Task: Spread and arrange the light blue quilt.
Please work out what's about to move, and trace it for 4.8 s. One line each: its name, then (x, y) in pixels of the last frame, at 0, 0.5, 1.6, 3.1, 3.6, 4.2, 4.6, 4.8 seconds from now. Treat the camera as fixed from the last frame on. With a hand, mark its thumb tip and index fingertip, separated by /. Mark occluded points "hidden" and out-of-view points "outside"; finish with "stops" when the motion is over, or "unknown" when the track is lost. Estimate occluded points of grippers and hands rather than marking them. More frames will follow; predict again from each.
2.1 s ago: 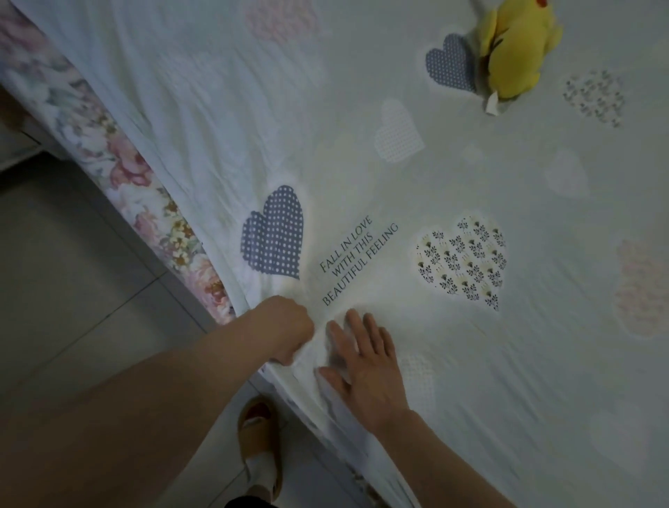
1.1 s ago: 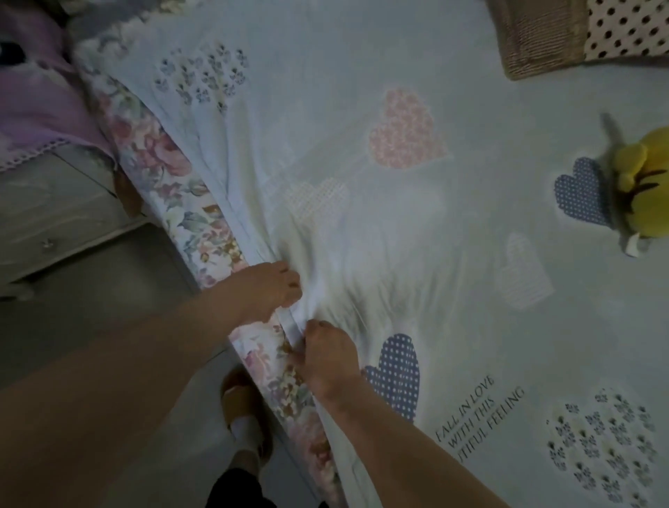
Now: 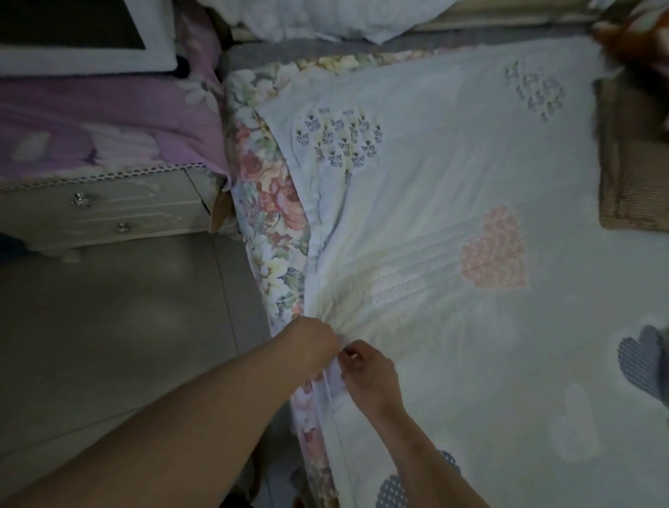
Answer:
light blue quilt with heart pattern: (481, 283) (461, 202) (402, 138) (433, 131) (432, 166) (412, 130) (433, 133) (499, 136)
left hand: (314, 363)/(315, 350) (287, 191)/(297, 194) (249, 83)/(254, 83) (335, 119)/(337, 96) (437, 154)/(448, 130) (381, 100)/(390, 73) (345, 126)/(354, 106) (369, 149)/(388, 125)
right hand: (341, 352)/(338, 362) (334, 229)/(334, 229) (259, 151)/(257, 158) (340, 122)/(346, 105) (474, 128)/(496, 129) (451, 114)/(475, 114) (342, 136)/(349, 123) (417, 138)/(428, 119)

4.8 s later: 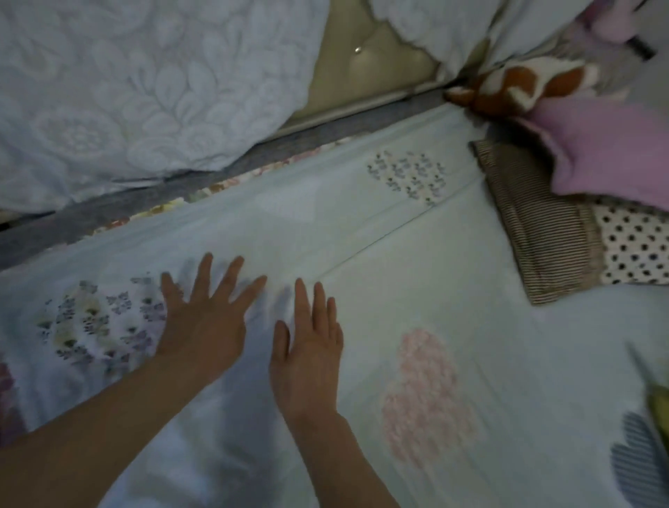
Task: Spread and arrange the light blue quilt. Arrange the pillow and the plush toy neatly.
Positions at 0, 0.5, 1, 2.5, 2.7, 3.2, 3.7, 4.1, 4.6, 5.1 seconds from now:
light blue quilt with heart pattern: (387, 314) outside stops
polka dot pillow with brown ends: (617, 236) (617, 236) (637, 245) (531, 352) (511, 405) (479, 472) (492, 434) (452, 418) (477, 447) (451, 455)
yellow Pikachu plush toy: (660, 411) (660, 411) (660, 411) (660, 411) (660, 411) (660, 411) outside outside stops
left hand: (232, 327)/(253, 283) (510, 332)/(519, 283) (426, 386)/(449, 323) (477, 340)/(454, 310) (397, 484)/(379, 460) (545, 456)/(529, 431) (643, 356)/(637, 302) (597, 334)/(594, 291) (614, 389)/(630, 337) (486, 504)/(496, 451)
right hand: (283, 320)/(295, 280) (534, 343)/(571, 312) (557, 278)/(566, 277) (577, 461)/(617, 477) outside outside outside (652, 352)/outside outside outside/(546, 477)

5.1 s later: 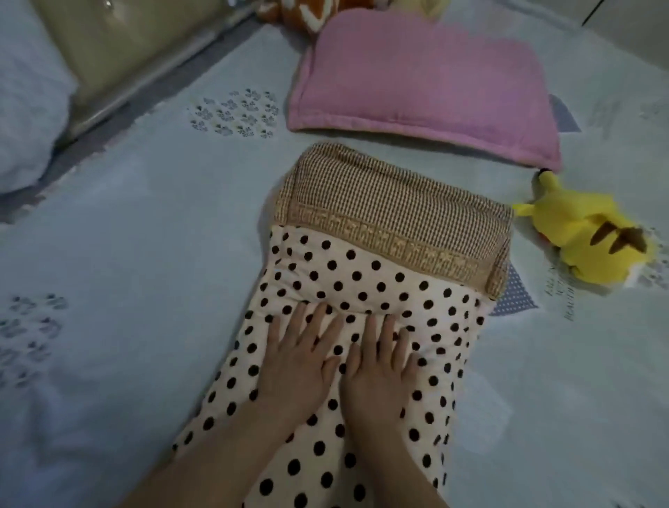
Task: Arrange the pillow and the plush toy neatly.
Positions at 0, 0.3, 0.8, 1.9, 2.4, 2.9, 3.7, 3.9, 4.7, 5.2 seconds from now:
polka dot pillow with brown ends: (350, 335) (335, 366) (332, 380) (338, 362) (172, 292) (61, 191) (103, 197) (100, 187) (84, 170) (71, 178)
left hand: (332, 354)/(335, 314) (327, 352)/(328, 302) (300, 485)/(310, 429) (306, 293)/(276, 257) (175, 185)/(155, 158) (48, 138)/(16, 94) (20, 167)/(4, 169) outside (91, 192)/(73, 150) (97, 283)/(83, 238)
right hand: (362, 346)/(381, 315) (377, 354)/(409, 319) (317, 465)/(346, 418) (419, 336)/(454, 343) (283, 268)/(338, 248) (135, 187)/(210, 188) (163, 204)/(213, 203) (174, 192)/(209, 180) (118, 197)/(133, 178) (109, 287)/(127, 240)

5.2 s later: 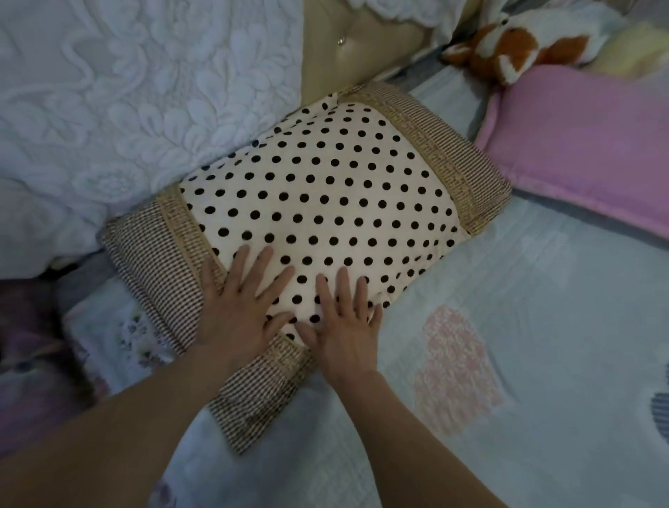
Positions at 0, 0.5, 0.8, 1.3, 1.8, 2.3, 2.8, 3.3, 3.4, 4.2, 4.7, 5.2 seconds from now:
light blue quilt with heart pattern: (502, 346) (485, 446) (491, 469) (659, 439) (659, 439) (659, 439) (659, 439) (659, 439) (659, 439) (659, 439) hidden hidden
polka dot pillow with brown ends: (314, 215) (322, 251) (322, 251) (322, 251) (322, 251) (322, 251) hidden hidden hidden hidden hidden hidden
left hand: (293, 311)/(289, 264) outside/(260, 473) outside outside unknown
right hand: (300, 317)/(324, 275) outside outside outside unknown

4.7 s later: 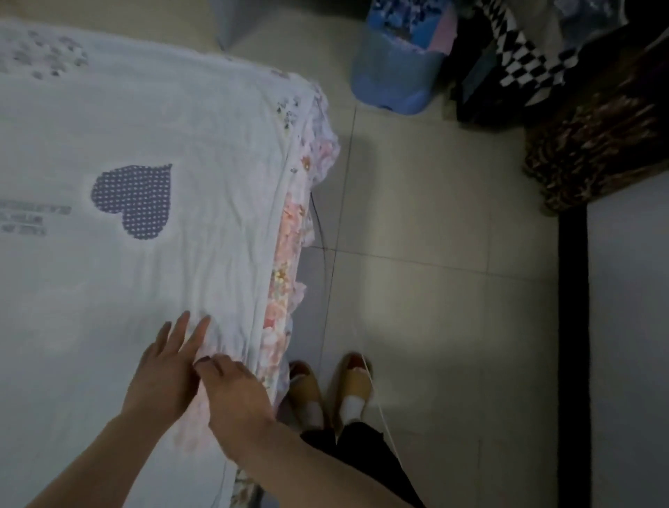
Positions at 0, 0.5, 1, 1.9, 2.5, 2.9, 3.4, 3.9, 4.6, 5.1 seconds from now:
light blue quilt with heart pattern: (136, 251) (197, 248) (214, 253) (177, 227) (159, 211) (163, 166) (135, 119) (102, 133) (32, 137) outside
left hand: (189, 377)/(203, 326) (272, 313)/(269, 283) (270, 313)/(267, 283) (261, 290)/(258, 281) (282, 254)/(276, 252) (300, 188)/(285, 157) (235, 122)/(219, 107) (170, 95)/(145, 91) (177, 76)/(158, 60) (147, 56)/(83, 33)
right hand: (220, 393)/(202, 359) (287, 313)/(296, 298) (285, 296)/(287, 304) (266, 230)/(268, 208) (275, 171)/(274, 160) (285, 108)/(288, 95) (259, 92)/(221, 69) (198, 83)/(181, 70) (201, 88)/(193, 78) (164, 39)/(111, 9)

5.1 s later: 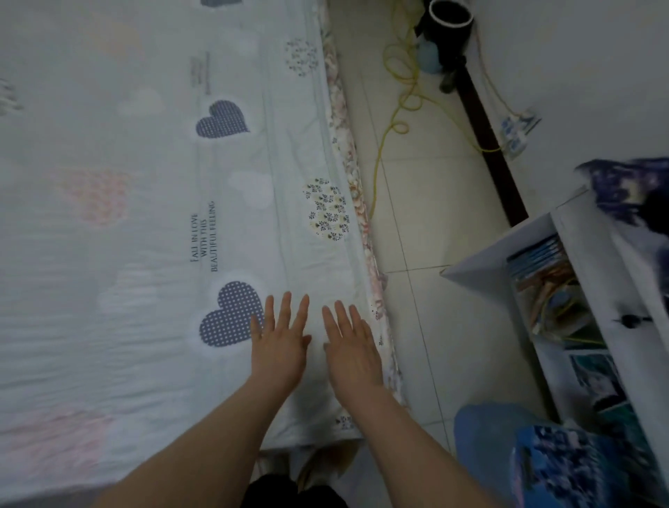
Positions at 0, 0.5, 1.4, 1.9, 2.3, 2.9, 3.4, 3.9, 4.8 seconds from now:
light blue quilt with heart pattern: (178, 241) (178, 241) (178, 241) (178, 241) (178, 241) (178, 241) (178, 241) (173, 126) (212, 142)
left hand: (308, 329)/(300, 290) (292, 304)/(261, 261) (358, 260)/(314, 240) (328, 238)/(278, 223) (316, 179)/(267, 172) (312, 94)/(274, 80) (316, 89)/(285, 79) (343, 141)/(331, 146) (351, 164)/(347, 170)
right hand: (327, 337)/(328, 300) (322, 314)/(307, 270) (392, 227)/(361, 196) (362, 191)/(329, 166) (323, 131)/(285, 112) (334, 61)/(306, 40) (338, 46)/(312, 35) (366, 101)/(347, 104) (340, 138)/(336, 143)

